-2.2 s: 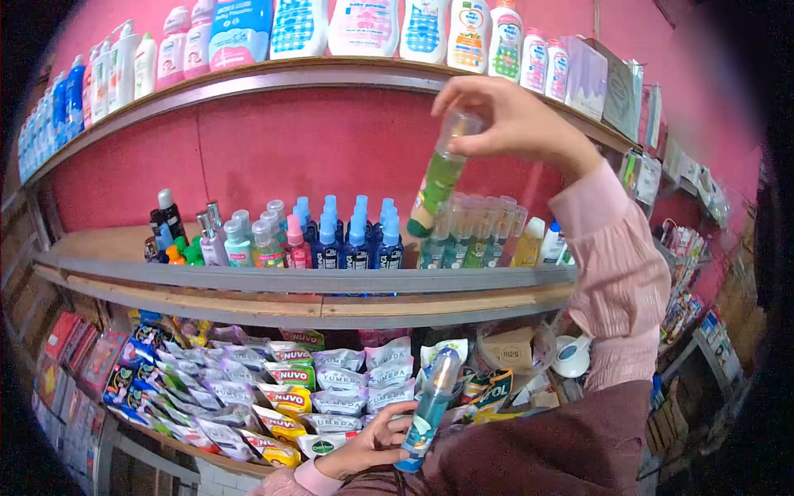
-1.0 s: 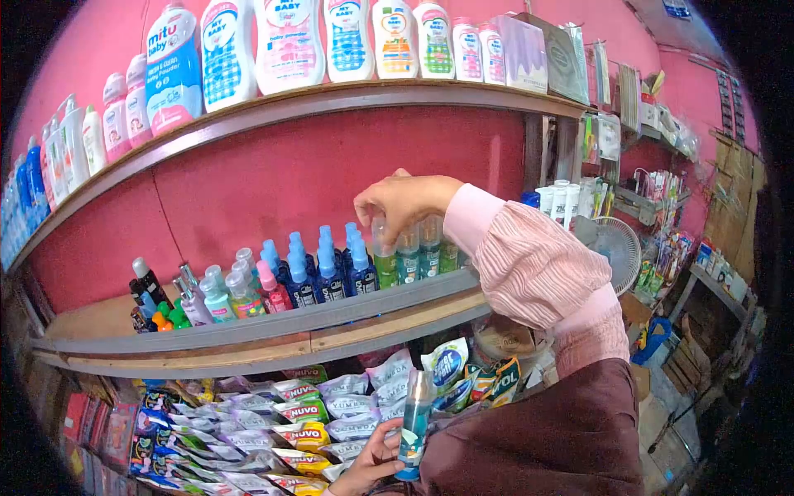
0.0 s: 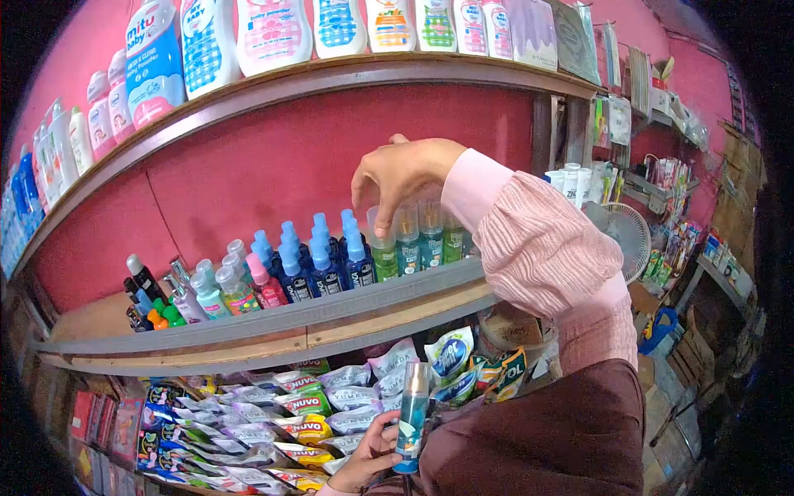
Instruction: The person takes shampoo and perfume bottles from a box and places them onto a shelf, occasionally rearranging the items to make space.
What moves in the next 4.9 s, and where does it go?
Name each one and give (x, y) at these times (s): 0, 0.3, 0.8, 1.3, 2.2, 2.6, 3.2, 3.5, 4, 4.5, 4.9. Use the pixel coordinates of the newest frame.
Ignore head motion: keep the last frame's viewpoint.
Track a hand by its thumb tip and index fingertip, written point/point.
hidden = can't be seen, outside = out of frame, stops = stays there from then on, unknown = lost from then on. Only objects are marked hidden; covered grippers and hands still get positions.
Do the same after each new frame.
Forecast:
teal spray bottle with clear cap: (412, 418) (401, 403) (385, 351) (386, 335) (365, 194) (371, 205) (375, 221) (371, 216) hidden hidden hidden
left hand: (403, 458)/(399, 412) (395, 447)/(389, 400) (385, 404)/(378, 340) (378, 384)/(376, 346) (324, 450)/(336, 427) (320, 443)/(328, 419) (302, 454)/(313, 427) (299, 452)/(312, 427) unknown
right hand: (386, 237)/(365, 204) (381, 204)/(357, 159) (404, 308)/(367, 273) (394, 305)/(369, 266) (361, 193)/(356, 155) (366, 210)/(364, 189) (362, 218)/(366, 204) (336, 201)/(342, 169) (328, 229)/(346, 189) (400, 178)/(402, 118) (554, 406)/(536, 389)

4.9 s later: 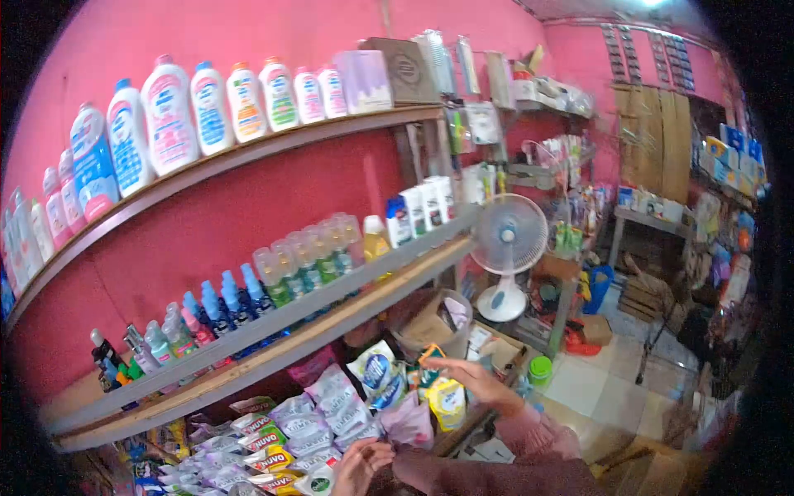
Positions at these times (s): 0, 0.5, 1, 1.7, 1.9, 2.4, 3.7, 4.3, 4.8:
left hand: (358, 455)/(377, 443) outside outside unknown
right hand: (447, 371)/(429, 362) (667, 491)/(659, 485) unknown

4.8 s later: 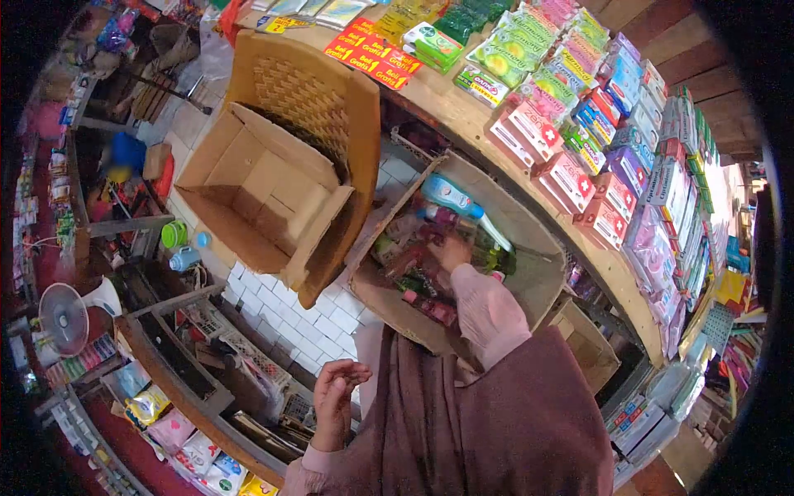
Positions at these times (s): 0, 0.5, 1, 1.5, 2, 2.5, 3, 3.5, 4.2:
magenta spray bottle with clear cap: (442, 246) (432, 363) (391, 367) (365, 378) (270, 396) (189, 467) (165, 470) (156, 478) outside
orange spray bottle with clear cap: hidden hidden hidden (446, 218) (367, 362) (186, 492) (151, 470) (141, 461) outside
left hand: (340, 378)/(350, 362) (434, 382)/(416, 342) (394, 395)/(384, 375) (370, 403)/(365, 386) (297, 428)/(297, 405) (216, 485)/(203, 466) (178, 473)/(169, 466) (149, 465)/(152, 464) outside
right hand: (429, 243)/(439, 228) (452, 366)/(436, 346) (451, 226)/(456, 218) (444, 223)/(454, 214) (400, 375)/(379, 343) (182, 493)/(172, 482) (139, 478)/(135, 476) (101, 474)/(101, 480) unknown

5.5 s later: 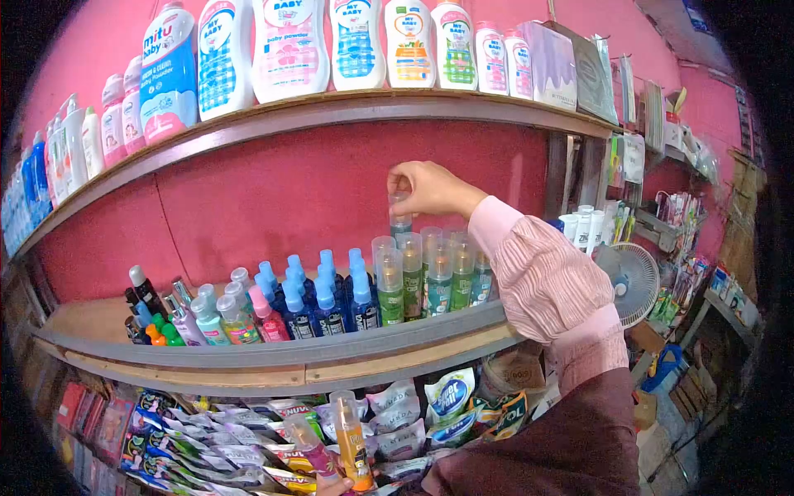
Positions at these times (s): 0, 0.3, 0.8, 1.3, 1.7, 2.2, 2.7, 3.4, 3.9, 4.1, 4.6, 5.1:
magenta spray bottle with clear cap: (313, 449) (315, 448) (322, 445) (346, 432) (373, 437) (359, 444) (352, 450) (352, 446) (364, 447) (369, 446) (373, 436) (376, 435)
orange spray bottle with clear cap: (351, 441) (352, 442) (359, 435) (391, 427) (422, 434) (446, 243) (421, 284) stops
left hand: (351, 472)/(353, 463) (347, 475)/(350, 470) (359, 475)/(356, 456) (382, 473)/(391, 436) (406, 477)/(403, 456) (380, 474)/(381, 459) (369, 476)/(370, 462) (375, 471)/(380, 471) (368, 465)/(388, 462) (357, 456)/(385, 455) (352, 441)/(398, 442) (351, 445)/(403, 433)
right hand: (397, 211)/(400, 190) (397, 220)/(402, 209) (388, 223)/(395, 218) (404, 407)/(370, 371) (437, 424)/(408, 384) (469, 222)/(468, 168) (429, 291)/(421, 248) (421, 275)/(409, 236) (480, 258)/(470, 221) (473, 268)/(462, 234) (474, 259)/(465, 228) (465, 286)/(467, 253)

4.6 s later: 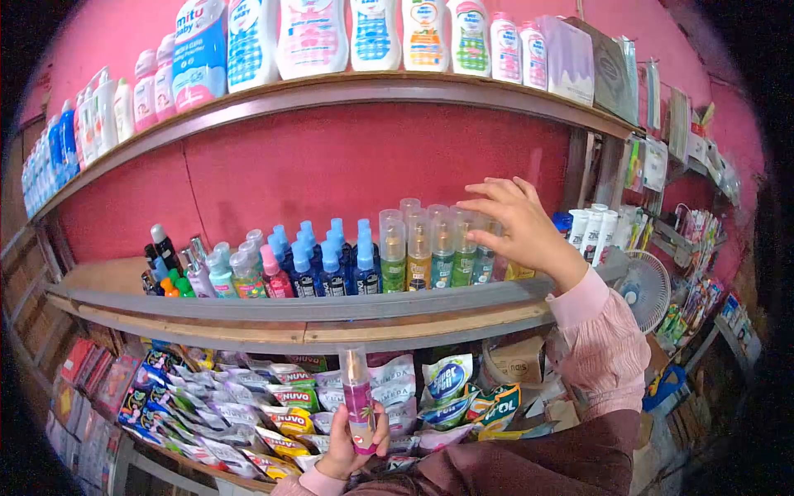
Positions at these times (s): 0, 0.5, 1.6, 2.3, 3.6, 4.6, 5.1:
magenta spray bottle with clear cap: (359, 401) (363, 399) (389, 407) (467, 330) (462, 257) stops
green spray bottle with clear cap: (464, 253) (465, 257) (434, 389) (435, 412) (395, 407) (374, 353) (377, 172)
left hand: (337, 402)/(382, 410) (335, 406)/(387, 401) (375, 425)/(411, 436) (387, 445)/(422, 445) (370, 440)/(379, 437) (356, 428)/(328, 371) (346, 437)/(334, 396)
right hand: (473, 236)/(467, 206) (462, 262)/(466, 229) (435, 351)/(439, 320) (501, 301)/(497, 252) (473, 234)/(471, 202) (391, 332)/(358, 280) (375, 163)/(374, 134)

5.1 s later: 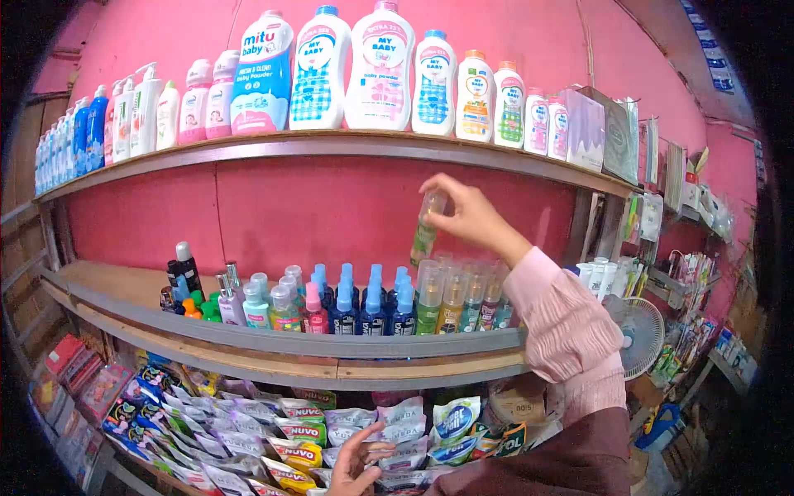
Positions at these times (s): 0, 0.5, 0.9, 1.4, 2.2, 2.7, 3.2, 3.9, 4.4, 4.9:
green spray bottle with clear cap: (428, 226) (422, 263) (424, 275) (425, 274) (422, 269) (422, 269) hidden hidden hidden hidden
left hand: (380, 466)/(367, 428) (352, 462)/(340, 431) (348, 462)/(335, 430) (339, 465)/(327, 434) (342, 462)/(336, 436) (409, 495)/(422, 480) outside unknown
right hand: (427, 218)/(427, 191) (420, 257)/(418, 241) (418, 259)/(418, 253) (415, 264)/(419, 262) (420, 240)/(423, 231) (507, 422)/(507, 412) unknown

